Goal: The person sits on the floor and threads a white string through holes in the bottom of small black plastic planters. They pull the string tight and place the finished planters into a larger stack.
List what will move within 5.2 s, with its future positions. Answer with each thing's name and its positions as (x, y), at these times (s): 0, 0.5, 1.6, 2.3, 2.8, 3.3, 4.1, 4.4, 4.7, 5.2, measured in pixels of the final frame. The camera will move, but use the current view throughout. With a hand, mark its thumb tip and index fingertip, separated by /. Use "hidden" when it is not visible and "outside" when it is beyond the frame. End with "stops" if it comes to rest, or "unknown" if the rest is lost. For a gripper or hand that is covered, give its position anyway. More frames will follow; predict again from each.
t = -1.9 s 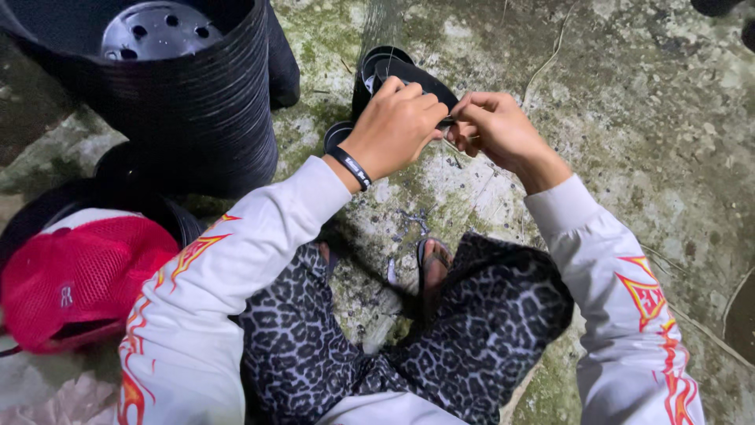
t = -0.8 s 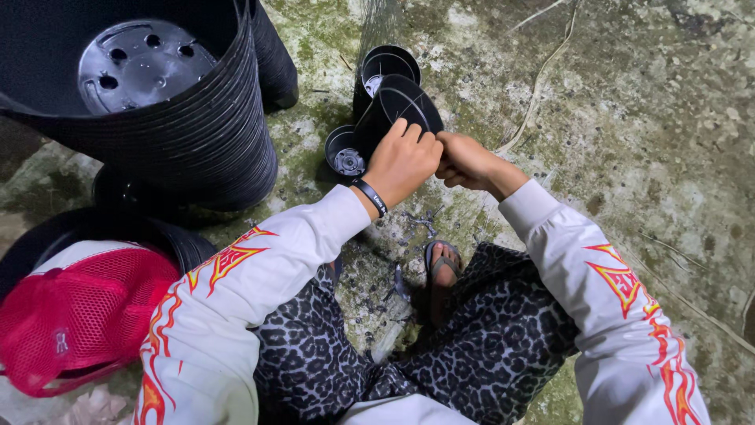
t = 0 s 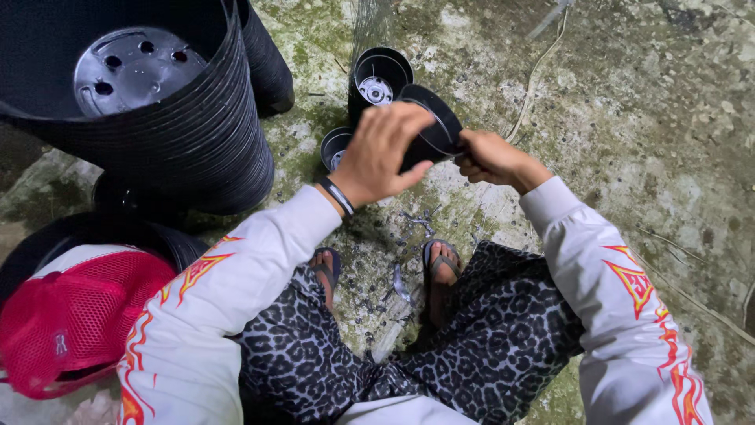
small black plastic planter: (429, 125) (420, 159) (407, 174) (406, 173) (411, 173) (413, 172) (406, 168) (411, 145) (405, 171) (408, 181)
thin white hanger string: (458, 132) (453, 116) (450, 92) (455, 87) (448, 81) (445, 80) (430, 80) (416, 90) (407, 83) (405, 90)
left hand: (431, 161)/(427, 118) (419, 157)/(414, 151) (425, 156)/(413, 142) (419, 148)/(416, 138) (424, 148)/(418, 140) (423, 150)/(421, 147) (413, 142)/(414, 136) (408, 149)/(412, 141) (407, 149)/(403, 147) (402, 154)/(408, 155)
right hand: (456, 136)/(463, 151) (454, 121)/(464, 143) (431, 127)/(432, 128) (429, 134)/(430, 136) (429, 130)/(432, 134) (428, 128)/(430, 134) (422, 145)/(425, 143) (419, 160)/(424, 152) (422, 169)/(426, 157) (421, 173)/(425, 161)

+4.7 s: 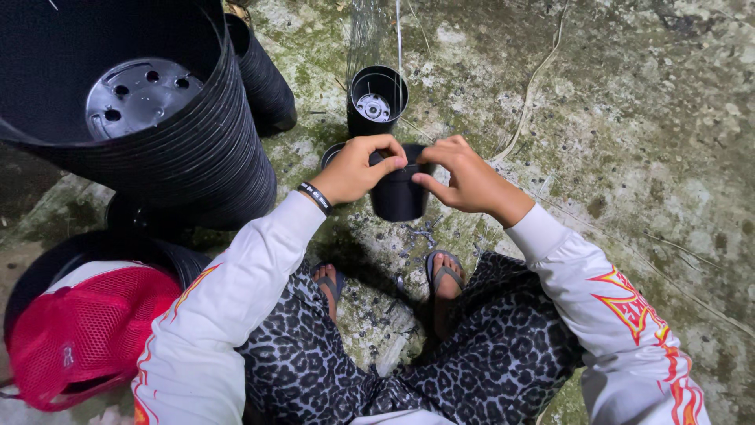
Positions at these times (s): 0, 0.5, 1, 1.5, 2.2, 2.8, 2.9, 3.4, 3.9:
small black plastic planter: (401, 184) (405, 194) (407, 186) (415, 158) (415, 146) (414, 156) (416, 154) stops
thin white hanger string: (400, 100) (398, 107) (394, 102) (400, 95) (382, 94) (401, 102) stops
left hand: (402, 163)/(399, 161) (398, 168)/(404, 169) (403, 168)/(400, 167) (406, 145)/(399, 146) (403, 155)/(403, 147) (405, 173)/(406, 153) (406, 174)/(402, 159) (406, 169)/(396, 161) (403, 174)/(400, 168)
right hand: (417, 182)/(421, 170) (417, 186)/(420, 174) (415, 181)/(418, 166) (413, 167)/(422, 158) (413, 178)/(416, 167) (422, 182)/(431, 173) stops

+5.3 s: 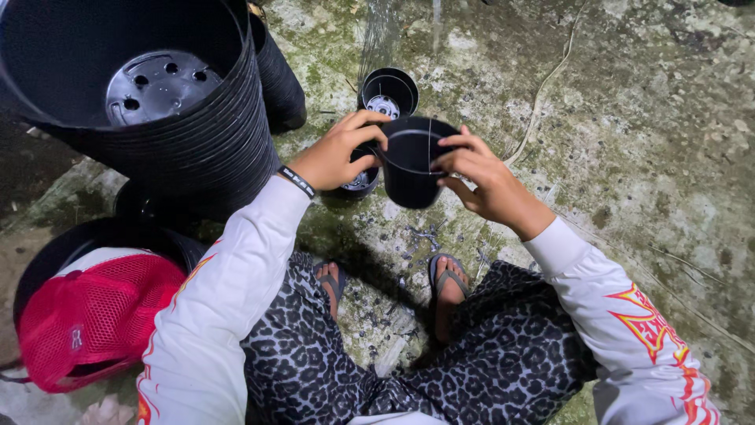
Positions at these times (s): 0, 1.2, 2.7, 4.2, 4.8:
small black plastic planter: (416, 159) (397, 220) (384, 209) (384, 221) (376, 228)
thin white hanger string: (432, 100) (379, 136) (349, 95) (362, 124) (361, 125)
left hand: (374, 164)/(380, 150) (371, 114)/(373, 81) (336, 39)/(354, 59) (354, 30)/(358, 66) (340, 30)/(359, 55)
right hand: (441, 186)/(439, 176) (428, 246)/(419, 229) (411, 251)/(400, 242) (401, 257)/(396, 228) (389, 265)/(404, 255)

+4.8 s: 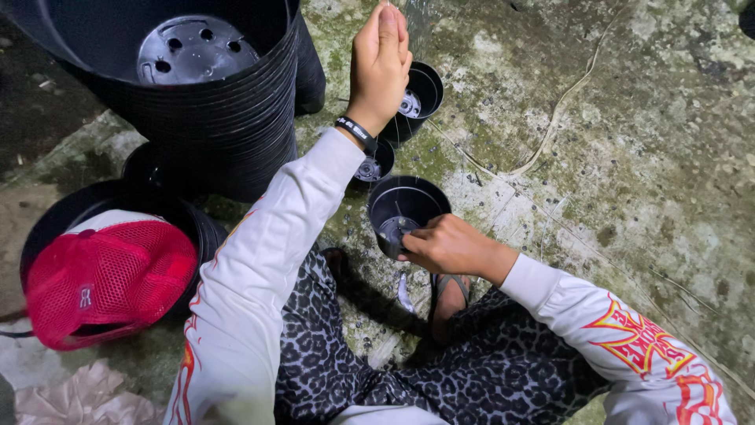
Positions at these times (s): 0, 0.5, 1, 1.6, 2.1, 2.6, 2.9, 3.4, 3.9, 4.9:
small black plastic planter: (406, 216) (403, 222) (405, 222) (451, 64) (418, 93) stops
thin white hanger string: (394, 112) (397, 120) (403, 121) (449, 40) hidden hidden hidden hidden hidden hidden
thin white hanger string: hidden hidden hidden hidden hidden hidden hidden (466, 168) (488, 163) (432, 126)
left hand: (388, 12)/(401, 41) (393, 26)/(403, 52) (409, 23)/(420, 46) (464, 148)/(462, 142) (463, 227)/(452, 207) (433, 257)/(426, 236) (425, 261)/(421, 236) (433, 257)/(425, 234) (433, 248)/(428, 225) (433, 136)/(441, 136)
right hand: (401, 257)/(417, 248) (397, 261)/(407, 250) (403, 260)/(403, 248) (437, 116)/(435, 91) (403, 117)/(410, 111) (414, 133)/(422, 104) (479, 159)/(486, 133) (442, 202)/(454, 185) (477, 172)/(482, 173) (434, 162)/(424, 150)

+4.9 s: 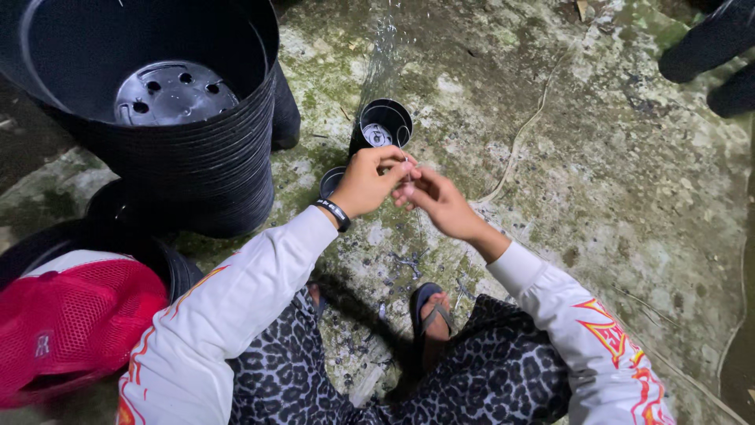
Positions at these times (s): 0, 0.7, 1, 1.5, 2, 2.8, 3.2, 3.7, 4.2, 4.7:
thin white hanger string: (405, 156) (408, 153) (410, 154) (410, 157) (408, 161) (423, 185) (420, 185) (417, 181) (419, 169) (419, 183)
left hand: (406, 165)/(413, 165) (405, 174)/(409, 162) (405, 175)/(413, 161) (405, 175)/(410, 167) (405, 176)/(410, 162) (416, 183)/(424, 174) (417, 180)/(416, 177) (411, 179)/(412, 175) (410, 175)/(414, 168) (416, 183)/(414, 178)
right hand: (408, 190)/(398, 179) (414, 187)/(410, 186) (420, 181)/(419, 183) (411, 192)/(411, 196) (416, 189)/(416, 195) (423, 201)/(420, 202) (423, 196)/(419, 199) (425, 193)/(421, 197) (419, 198)/(419, 205) (418, 196)/(415, 201)

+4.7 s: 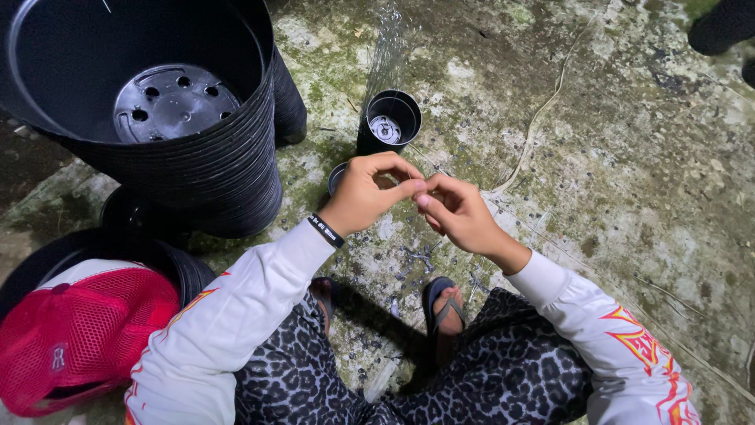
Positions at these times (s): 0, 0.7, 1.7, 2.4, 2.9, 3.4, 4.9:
thin white hanger string: (423, 184) (420, 188) (417, 184) (408, 180) (376, 160) (423, 181) (429, 179)
left hand: (419, 186)/(417, 180) (415, 180)/(418, 181) (416, 177)/(416, 175) (406, 166)/(406, 168) (352, 114)/(352, 118) (418, 166)/(423, 164) (411, 211)/(413, 204)
right hand: (422, 199)/(419, 204) (418, 205)/(424, 208) (415, 200)/(425, 206) (419, 197)/(411, 189) (432, 220)/(428, 228) (434, 196)/(428, 181) (441, 172)/(439, 178)

